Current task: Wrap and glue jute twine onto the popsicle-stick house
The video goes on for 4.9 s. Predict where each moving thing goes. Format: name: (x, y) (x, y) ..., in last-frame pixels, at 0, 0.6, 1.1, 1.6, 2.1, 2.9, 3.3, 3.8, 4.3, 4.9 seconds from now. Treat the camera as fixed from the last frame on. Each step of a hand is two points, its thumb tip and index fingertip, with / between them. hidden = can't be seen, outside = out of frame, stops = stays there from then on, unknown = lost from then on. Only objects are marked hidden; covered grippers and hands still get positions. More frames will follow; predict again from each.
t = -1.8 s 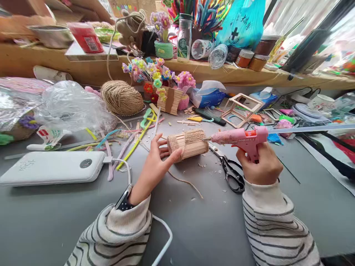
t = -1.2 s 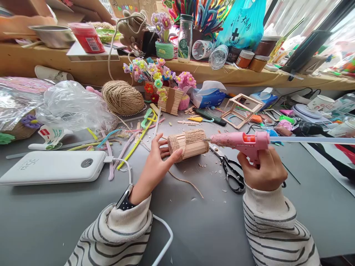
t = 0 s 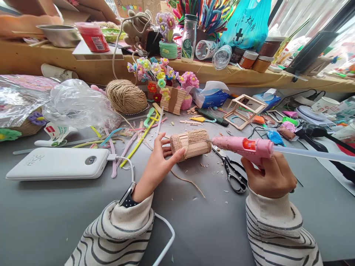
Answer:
twine-wrapped popsicle-stick house: (191, 145) (191, 145) (190, 145) (191, 145) (191, 145) (189, 143) (190, 144) (189, 143) (188, 142) (182, 134)
pink hot glue gun: (250, 147) (252, 146) (250, 146) (250, 146) (254, 143) (252, 139) (250, 139) (247, 139) (246, 139) (247, 137)
left hand: (184, 147)/(166, 133) (184, 147)/(166, 133) (184, 147)/(166, 133) (183, 148)/(166, 133) (183, 147)/(166, 134) (181, 145)/(163, 133) (182, 146)/(163, 133) (181, 146)/(163, 132) (180, 146)/(162, 133) (167, 140)/(156, 132)
right hand: (247, 154)/(253, 143) (253, 152)/(254, 144) (249, 152)/(252, 142) (251, 152)/(252, 144) (243, 148)/(252, 151) (240, 144)/(254, 157) (238, 145)/(252, 157) (236, 145)/(248, 155) (235, 147)/(247, 154) (237, 145)/(247, 150)

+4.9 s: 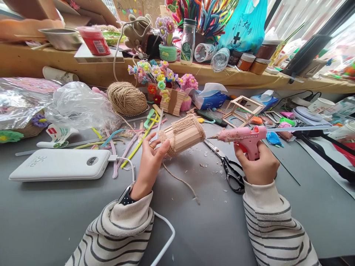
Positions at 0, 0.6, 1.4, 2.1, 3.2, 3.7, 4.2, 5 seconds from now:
twine-wrapped popsicle-stick house: (182, 135) (179, 133) (189, 146) stops
pink hot glue gun: (245, 137) (219, 135) (222, 135) stops
strand of jute twine: (179, 179) (179, 179) (179, 179) (165, 168) (183, 146) (182, 147) (183, 147) (189, 148)
left hand: (167, 140)/(157, 133) (164, 140)/(153, 132) (179, 147)/(165, 137) (189, 195)/(199, 199) (189, 152)/(195, 151) (181, 152)/(187, 149) (178, 149)/(188, 149) (187, 148)/(192, 150)
right hand: (236, 145)/(246, 151) (218, 136)/(225, 137) (207, 145)/(205, 146) (208, 144)/(205, 149) (212, 140)/(204, 152) (212, 140)/(202, 152) (212, 141)/(203, 153) (208, 142)/(202, 154)

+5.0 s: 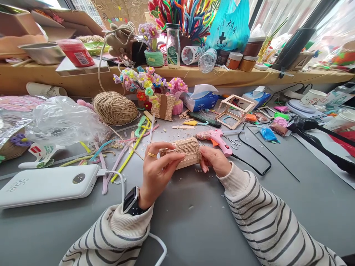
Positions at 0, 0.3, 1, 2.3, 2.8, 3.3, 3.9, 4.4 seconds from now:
left hand: (179, 155)/(184, 157) (178, 155)/(183, 156) (179, 155)/(183, 156) (180, 156)/(184, 156) (180, 156)/(183, 156) (176, 156)/(175, 157) (176, 155)/(174, 158) (181, 156)/(163, 136)
right hand: (199, 147)/(196, 159) (195, 153)/(195, 158) stops

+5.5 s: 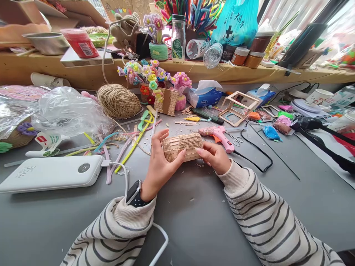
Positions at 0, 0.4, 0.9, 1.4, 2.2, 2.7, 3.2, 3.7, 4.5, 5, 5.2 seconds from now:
left hand: (184, 151)/(169, 132) (184, 152)/(171, 134) (184, 152)/(174, 139) stops
right hand: (195, 150)/(194, 152) (194, 149)/(192, 152) (195, 150)/(191, 151) (194, 149)/(192, 152) (197, 149)/(194, 152) (196, 149)/(195, 153) (197, 148)/(197, 154) (196, 146)/(200, 157) (191, 147)/(188, 149) (196, 142)/(192, 152) (198, 143)/(199, 155)

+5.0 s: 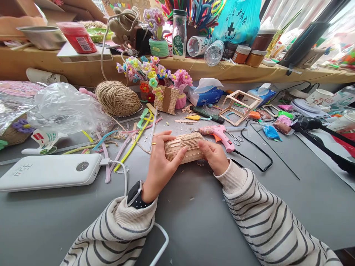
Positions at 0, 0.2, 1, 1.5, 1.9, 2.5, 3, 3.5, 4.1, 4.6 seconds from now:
right hand: (197, 141)/(192, 150) (198, 142)/(199, 154) (196, 143)/(199, 152) (196, 143)/(199, 152) (195, 142)/(202, 154) (196, 142)/(202, 155) (196, 144)/(197, 150) (196, 143)/(200, 153) stops

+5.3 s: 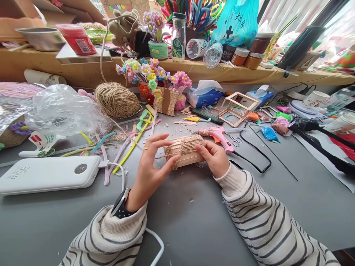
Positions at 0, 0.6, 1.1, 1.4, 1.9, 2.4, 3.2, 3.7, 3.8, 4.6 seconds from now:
left hand: (176, 156)/(172, 145) (175, 155)/(172, 159) (174, 155)/(173, 158) (174, 154)/(173, 158) (174, 153)/(172, 156) (173, 153)/(172, 157) (173, 154)/(173, 159) stops
right hand: (195, 145)/(197, 153) (194, 146)/(194, 149) (187, 148)/(185, 143) (190, 146)/(186, 145) (189, 143)/(185, 141) (190, 142)/(185, 142) (224, 134)/(221, 137) (184, 123)/(187, 125) (170, 129)/(171, 133) (217, 148)/(219, 148)

